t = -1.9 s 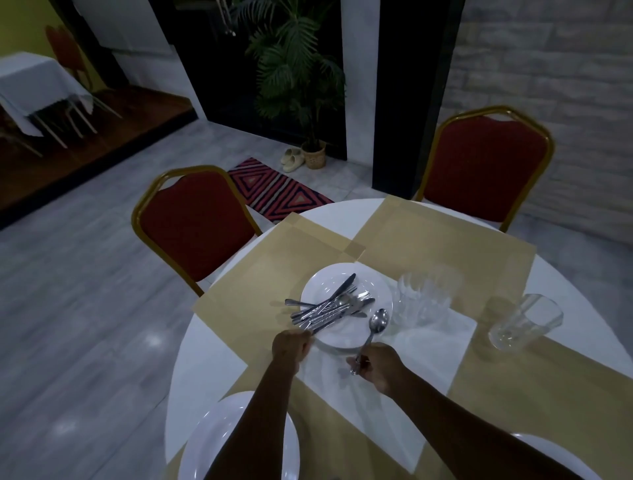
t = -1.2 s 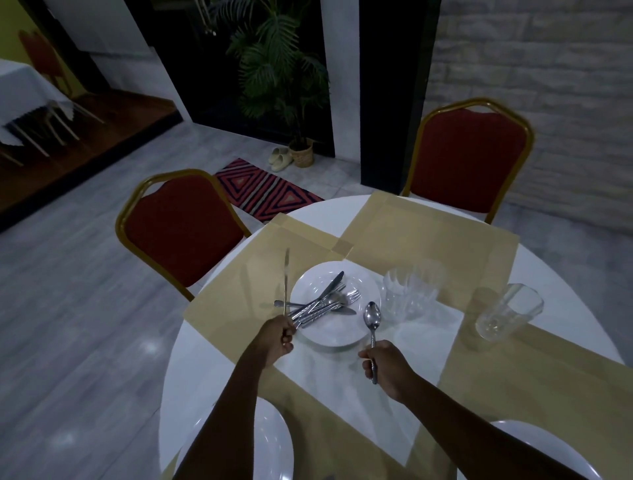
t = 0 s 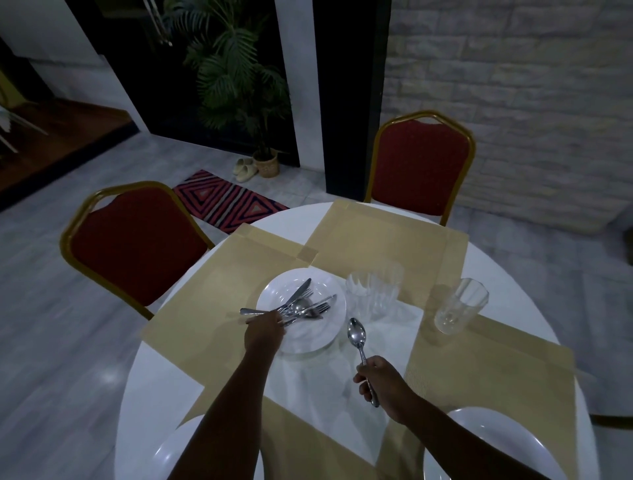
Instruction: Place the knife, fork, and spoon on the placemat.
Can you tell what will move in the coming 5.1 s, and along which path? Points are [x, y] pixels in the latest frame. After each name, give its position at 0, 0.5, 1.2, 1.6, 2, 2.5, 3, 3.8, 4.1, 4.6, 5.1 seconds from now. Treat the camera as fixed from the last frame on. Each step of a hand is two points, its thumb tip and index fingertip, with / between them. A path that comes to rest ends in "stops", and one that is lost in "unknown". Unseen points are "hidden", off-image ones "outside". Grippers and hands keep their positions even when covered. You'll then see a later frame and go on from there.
silver spoon: [362, 356] [365, 359] [358, 365] [356, 365] [359, 364] [392, 362] [488, 356] [508, 347] [519, 346] [525, 350] [525, 350]
silver table knife: [307, 310] [302, 302] [287, 312] [288, 311] [288, 312] [286, 320] [426, 345] [462, 391] [465, 385] [473, 380] [445, 413]
silver fork: hidden hidden hidden hidden [298, 315] [304, 331] [459, 357] [488, 392] [491, 387] [499, 385] [510, 364]
silver fork: hidden [306, 320] [299, 336] [307, 335] stops
left hand: [280, 327]/[281, 326] [288, 329]/[283, 329] [288, 341]/[279, 343] [286, 335]/[279, 327] [279, 330]/[279, 339] [306, 350]/[303, 356] [463, 384]/[462, 389] [498, 412]/[504, 428] [500, 409]/[506, 424] [513, 408]/[507, 418] [479, 451]/[484, 459]
right hand: [360, 368]/[360, 373] [364, 371]/[363, 376] [356, 376]/[357, 382] [353, 377]/[354, 383] [361, 376]/[360, 381] [401, 381]/[393, 383] [495, 371]/[500, 384] [531, 359]/[519, 353] [527, 359]/[526, 357] [491, 374]/[500, 377] [515, 363]/[515, 374]

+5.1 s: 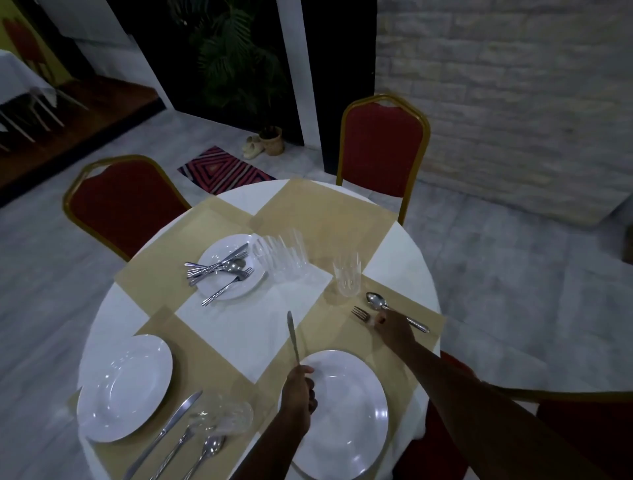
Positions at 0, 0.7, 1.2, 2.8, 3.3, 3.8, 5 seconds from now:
silver table knife: [295, 346] [332, 355] [368, 339] [369, 354] stops
silver fork: [372, 321] [385, 333] [385, 333] [385, 333] [380, 330] [380, 337] [375, 332]
left hand: [313, 376]/[311, 380] [349, 375]/[349, 379] [341, 374]/[346, 377] [333, 354]/[330, 343] [348, 338]/[358, 314] [346, 335]/[356, 321] [332, 337]/[350, 327]
right hand: [377, 320]/[378, 329] [336, 337]/[334, 337] [362, 323]/[354, 322] [400, 427]/[400, 394] [392, 393]/[402, 365] [394, 405]/[399, 373] [392, 379]/[398, 362]

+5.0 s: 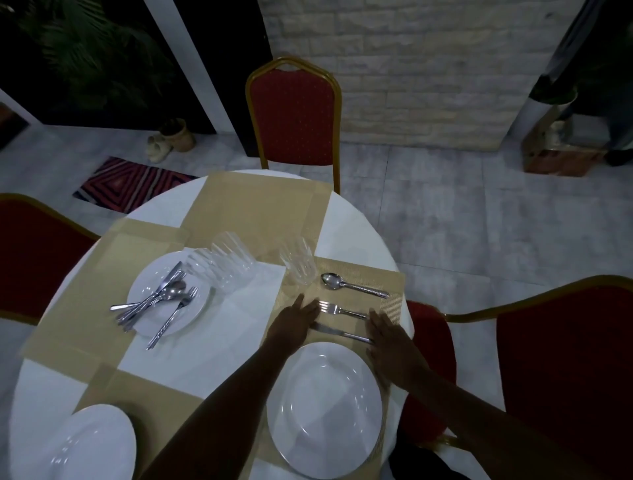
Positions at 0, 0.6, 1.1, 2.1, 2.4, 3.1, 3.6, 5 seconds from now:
left hand: [302, 330]/[317, 313] [300, 340]/[310, 326] [292, 342]/[305, 326] [272, 365]/[261, 342] [279, 381]/[264, 358] [348, 451]/[334, 423] [481, 453]/[457, 416] [530, 184]/[518, 186]
right hand: [372, 350]/[372, 331] [373, 365]/[369, 335] [384, 381]/[372, 347] [333, 345]/[333, 322] [339, 348]/[335, 316] [437, 408]/[431, 371] [611, 429]/[592, 387] [626, 137]/[613, 123]

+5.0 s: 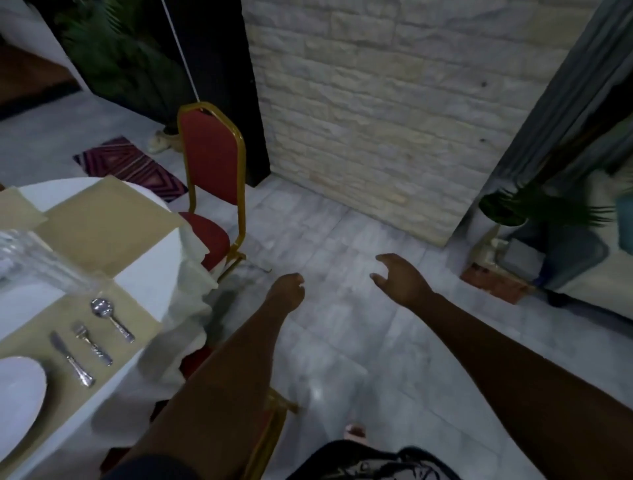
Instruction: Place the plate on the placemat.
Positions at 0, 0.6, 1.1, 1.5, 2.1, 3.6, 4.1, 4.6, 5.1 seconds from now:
left hand: [299, 287]/[298, 285] [265, 237]/[267, 239] [213, 249]/[210, 250] [158, 244]/[157, 243] [90, 225]/[87, 226] unknown
right hand: [371, 275]/[379, 257] [317, 205]/[316, 195] [248, 201]/[245, 201] [190, 194]/[186, 191] [96, 203]/[91, 204] outside outside outside outside

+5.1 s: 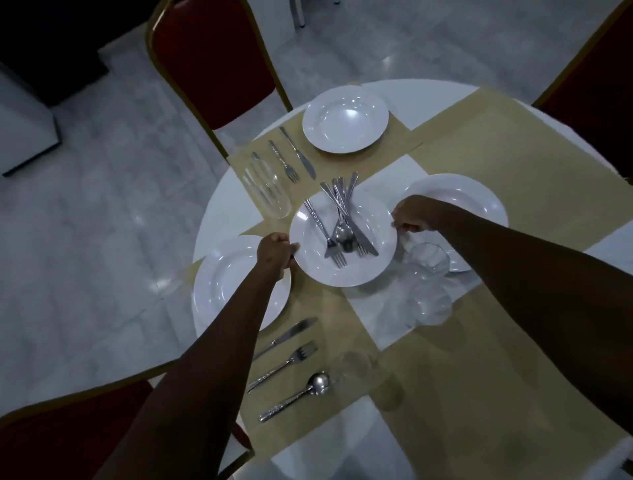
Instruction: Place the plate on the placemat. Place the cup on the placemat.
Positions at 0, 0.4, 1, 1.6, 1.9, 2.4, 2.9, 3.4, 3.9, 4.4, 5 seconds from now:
empty white plate: [453, 218] [453, 218] [453, 218] [453, 223] [494, 185] [612, 254] [535, 429] [474, 437] [474, 438] [473, 426] [470, 422]
left hand: [298, 244]/[294, 240] [294, 251]/[289, 246] [307, 234]/[298, 220] [397, 204]/[394, 203] [427, 168]/[422, 168] [506, 216]/[511, 216] [461, 379]/[464, 372] [410, 399]/[420, 389] [411, 400]/[420, 388] [412, 391]/[418, 376] [428, 376]/[409, 343]
right hand: [398, 226]/[403, 229] [386, 226]/[392, 227] [431, 190]/[427, 194] [510, 237]/[509, 235] [554, 206]/[547, 202] outside [625, 466]/[614, 459] [554, 479]/[550, 468] outside/[548, 475] [551, 475]/[547, 470] [490, 385]/[508, 366]

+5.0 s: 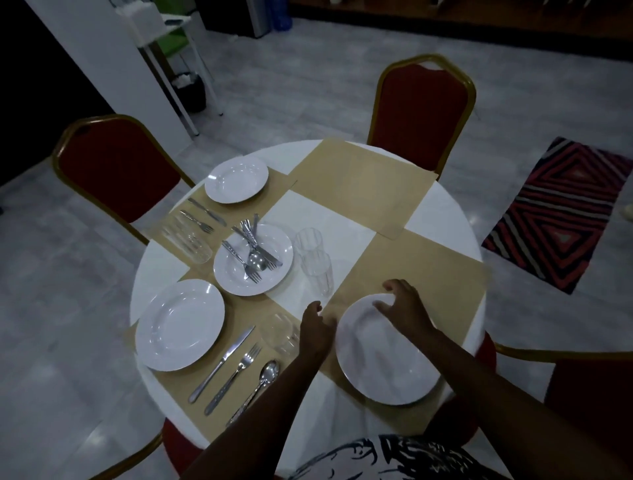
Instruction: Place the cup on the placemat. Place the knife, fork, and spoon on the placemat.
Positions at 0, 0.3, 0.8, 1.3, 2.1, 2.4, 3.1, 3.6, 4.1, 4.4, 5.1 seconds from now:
clear drinking glass: [318, 273] [318, 273] [323, 271] [391, 241] [401, 224] stops
left hand: [336, 316]/[320, 304] [330, 307]/[308, 293] [326, 311]/[315, 286] [365, 287]/[348, 265] [362, 295]/[346, 277] [362, 284]/[352, 266] [249, 225]/[248, 212] [217, 259]/[220, 256] [236, 251]/[235, 260] [250, 243]/[249, 246] [248, 243]/[243, 245]
right hand: [375, 303]/[383, 288] [326, 286]/[336, 261] [315, 282]/[328, 259] [384, 243]/[401, 226] [398, 227]/[414, 214] [406, 246]/[418, 236] [318, 200]/[320, 193] [271, 238]/[272, 235] [271, 261]/[271, 261] [269, 269]/[268, 268] [271, 281]/[270, 282]

